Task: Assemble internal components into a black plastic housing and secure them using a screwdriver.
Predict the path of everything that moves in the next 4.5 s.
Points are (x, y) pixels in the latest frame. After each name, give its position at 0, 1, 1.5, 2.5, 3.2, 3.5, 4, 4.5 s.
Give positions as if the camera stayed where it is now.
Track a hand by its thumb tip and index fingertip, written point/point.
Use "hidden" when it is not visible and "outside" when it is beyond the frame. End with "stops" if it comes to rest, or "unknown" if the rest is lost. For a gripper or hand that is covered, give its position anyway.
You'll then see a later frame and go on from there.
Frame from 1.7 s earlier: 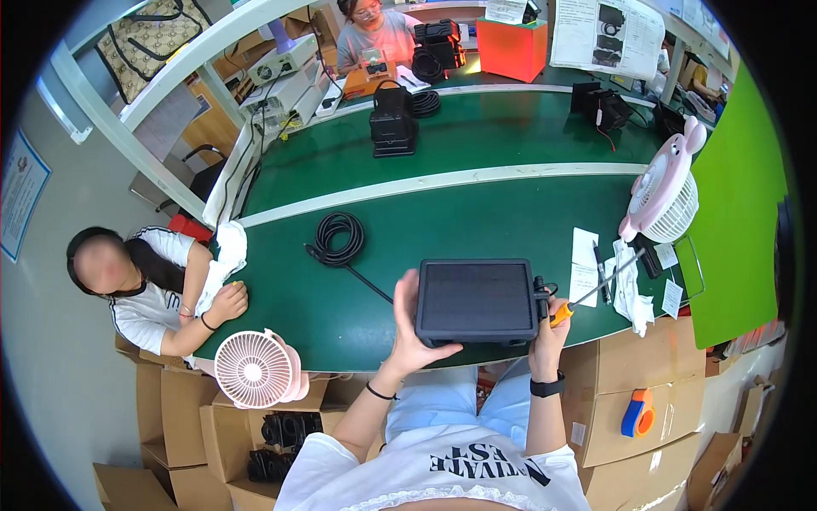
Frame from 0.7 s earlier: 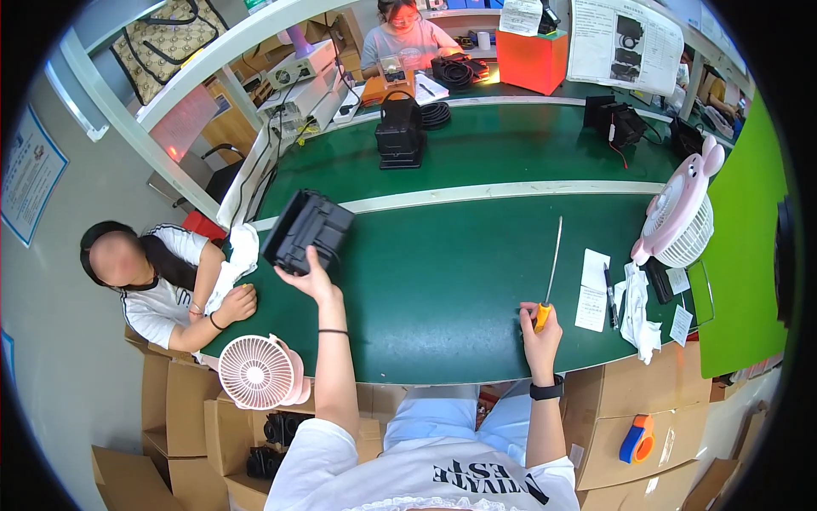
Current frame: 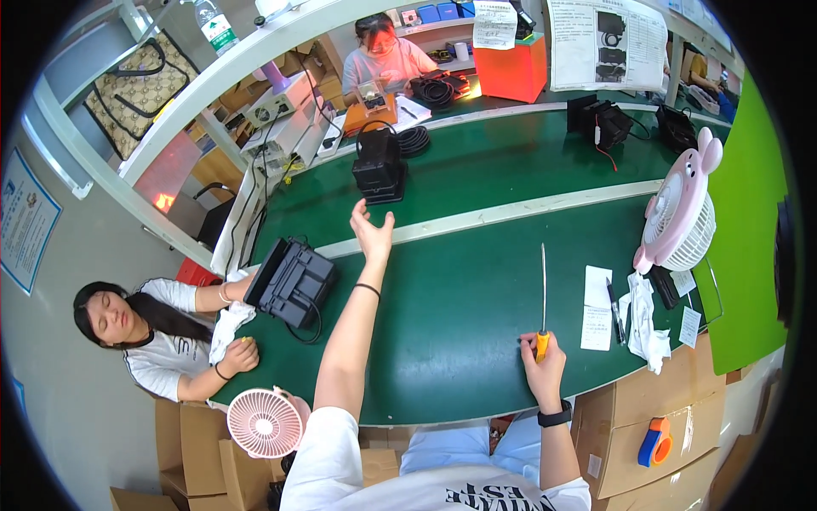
black housing with solar panel: (379, 166) (399, 181) (394, 187) (342, 320) (316, 293) stops
coiled black cable: (412, 139) (412, 139) (412, 139) (412, 139) (412, 139) (370, 203) (407, 265) (414, 269)
left hand: (389, 213)/(360, 200) (422, 216)/(419, 203) (395, 193)/(353, 200) (375, 351)/(360, 350) (414, 255)/(390, 228) (395, 239)/(383, 228) (423, 305)/(429, 291) (448, 295)/(428, 267)

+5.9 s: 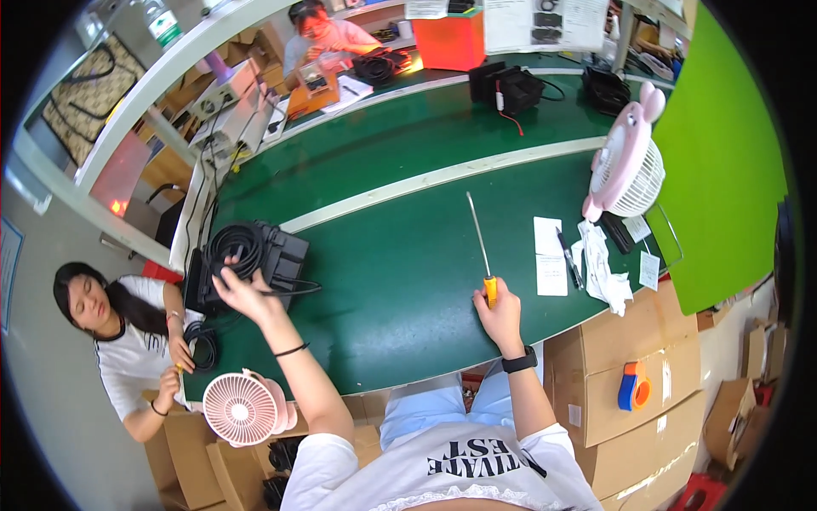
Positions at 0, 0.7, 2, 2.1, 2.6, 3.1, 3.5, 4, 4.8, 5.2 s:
yellow-handled screwdriver: (485, 263) (493, 260) (470, 269) (469, 268) (471, 259) (473, 261) (470, 262) (469, 264) (482, 263) (492, 262)
left hand: (224, 267)/(214, 267) (245, 282)/(221, 290) (464, 282)/(467, 272) (461, 282)/(466, 269) (466, 287)/(472, 260) (467, 287)/(474, 263) (466, 287)/(472, 265) (465, 288)/(471, 268) (469, 290)/(474, 281) (473, 276)/(479, 271)

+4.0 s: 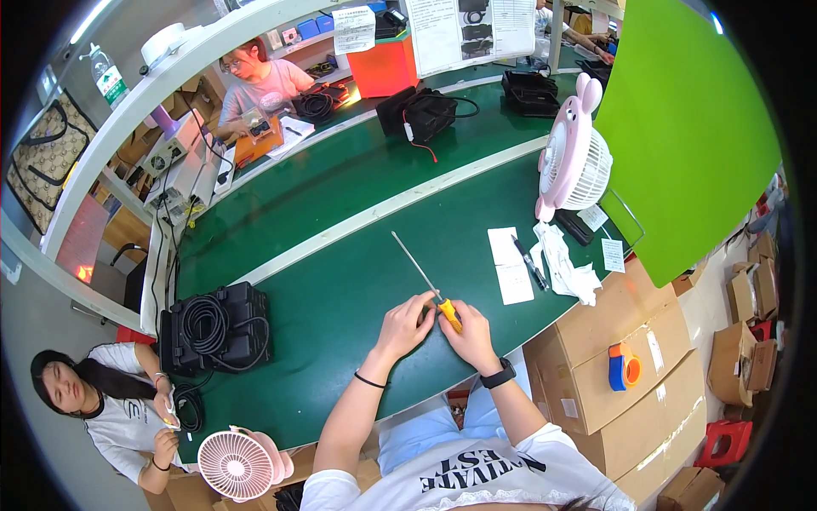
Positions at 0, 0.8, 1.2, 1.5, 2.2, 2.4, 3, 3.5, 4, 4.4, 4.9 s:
yellow-handled screwdriver: (431, 287) (445, 285) (454, 282) (462, 290) (445, 311) (439, 308) (435, 301) (453, 285) (503, 279) (484, 294) (482, 297)
black housing with solar panel: (416, 114) (416, 114) (416, 114) (416, 114) (416, 114) (430, 89) (410, 121) (391, 181) (379, 302) (379, 325) (385, 325)
coiled black cable: hidden hidden hidden hidden hidden hidden hidden hidden (385, 297) (385, 297) (392, 325)
left hand: (432, 312)/(434, 291) (436, 313)/(439, 304) (438, 299)/(443, 293) (421, 241)/(425, 235) (395, 145)/(387, 144) (382, 140)/(392, 145) (398, 167)/(382, 158) (389, 198)/(367, 192) (394, 357)/(382, 342) (400, 392)/(395, 380) (375, 342)/(360, 322)
right hand: (442, 317)/(447, 303) (444, 311)/(451, 308) (449, 311)/(456, 309) (451, 316)/(454, 315) (440, 333)/(448, 328) (439, 330)/(447, 325) (438, 326)/(446, 320) (445, 312)/(449, 310) (475, 306)/(478, 300) (454, 328)/(466, 314) (456, 331)/(471, 322)

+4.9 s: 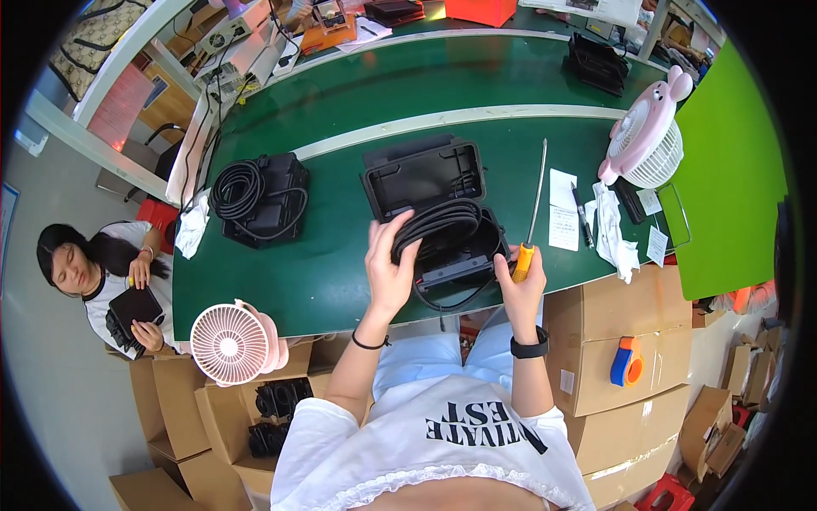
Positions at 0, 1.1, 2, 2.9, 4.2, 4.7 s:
yellow-handled screwdriver: (531, 230) (532, 228) (526, 224) (525, 203) (521, 179) (507, 185)
black housing with solar panel: (434, 221) (446, 217) (444, 226) (449, 268) (447, 236) (449, 240)
coiled black cable: (437, 227) (342, 272) stops
left hand: (413, 240)/(405, 215) (393, 274)/(384, 250) (485, 301)/(485, 245) (459, 332)/(482, 321) (504, 296)/(500, 253) (438, 289)/(437, 265)
right hand: (496, 255)/(512, 252) (512, 257)/(528, 243) (494, 269)/(514, 253) (498, 237)/(513, 231) (508, 234)/(520, 221) (510, 234)/(514, 209)

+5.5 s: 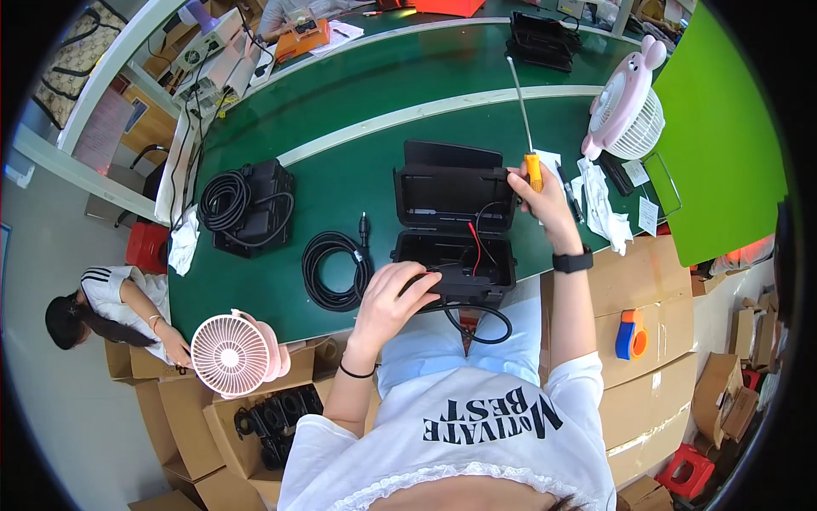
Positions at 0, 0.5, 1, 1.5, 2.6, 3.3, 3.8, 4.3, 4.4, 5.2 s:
yellow-handled screwdriver: (529, 141) (532, 139) (515, 158) (558, 229) (546, 224) (547, 228) (547, 220) (525, 196) (523, 198) (517, 231)
black housing with solar panel: (454, 230) (455, 234) (442, 232) (446, 244) (443, 236) (445, 234) (445, 228) (446, 222) (446, 222) (432, 192)
left hand: (433, 297)/(436, 275) (434, 298)/(434, 277) (432, 294)/(419, 277) (432, 297)/(404, 286) (417, 284)/(404, 274) (416, 263)/(402, 261) (411, 255)/(378, 228) (425, 247)/(381, 208) (421, 245)/(383, 208) (451, 188)/(443, 157)
right hand: (507, 175)/(520, 174) (506, 171)/(517, 168) (498, 215)/(518, 205) (504, 276)/(530, 267) (503, 250)/(522, 257) (498, 263)/(517, 267) (490, 249)/(516, 233) (493, 226)/(517, 233) (499, 226)/(512, 223) (535, 269)/(532, 249)

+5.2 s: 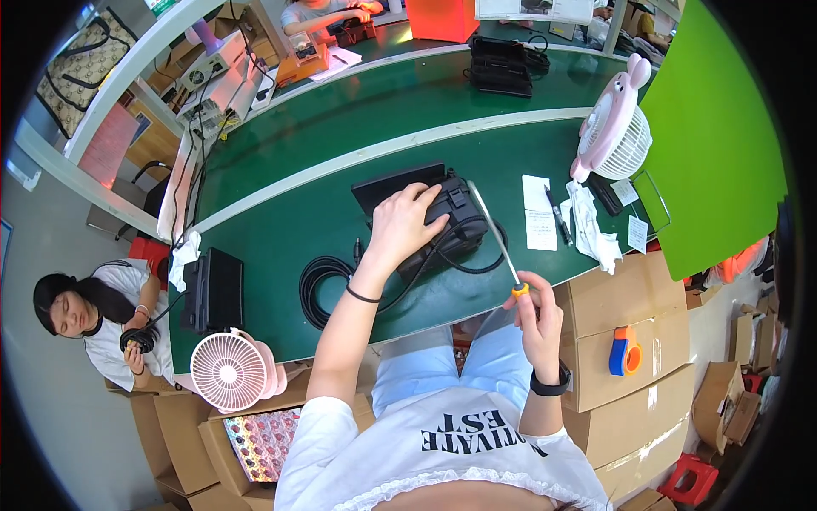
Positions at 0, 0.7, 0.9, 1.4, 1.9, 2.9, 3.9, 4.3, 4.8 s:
yellow-handled screwdriver: (506, 255) (496, 271) (483, 278) (468, 280) (473, 288) (457, 286) (559, 242) (548, 236) (541, 218)
black housing with solar panel: (424, 220) (416, 220) (416, 220) (415, 217) (411, 219) hidden (428, 245) (445, 283) (446, 279)
left hand: (443, 216)/(435, 186) (455, 351)/(467, 343) (456, 327)/(465, 316) (401, 223)/(397, 206) (400, 234)/(396, 224) unknown
right hand: (523, 292)/(520, 273) (513, 291)/(515, 276) (499, 297)/(503, 282) (483, 300)/(486, 286) (489, 308)/(492, 294) (474, 310)/(477, 297) (535, 275)/(541, 263) (512, 262)/(526, 245) (509, 256)/(523, 230)

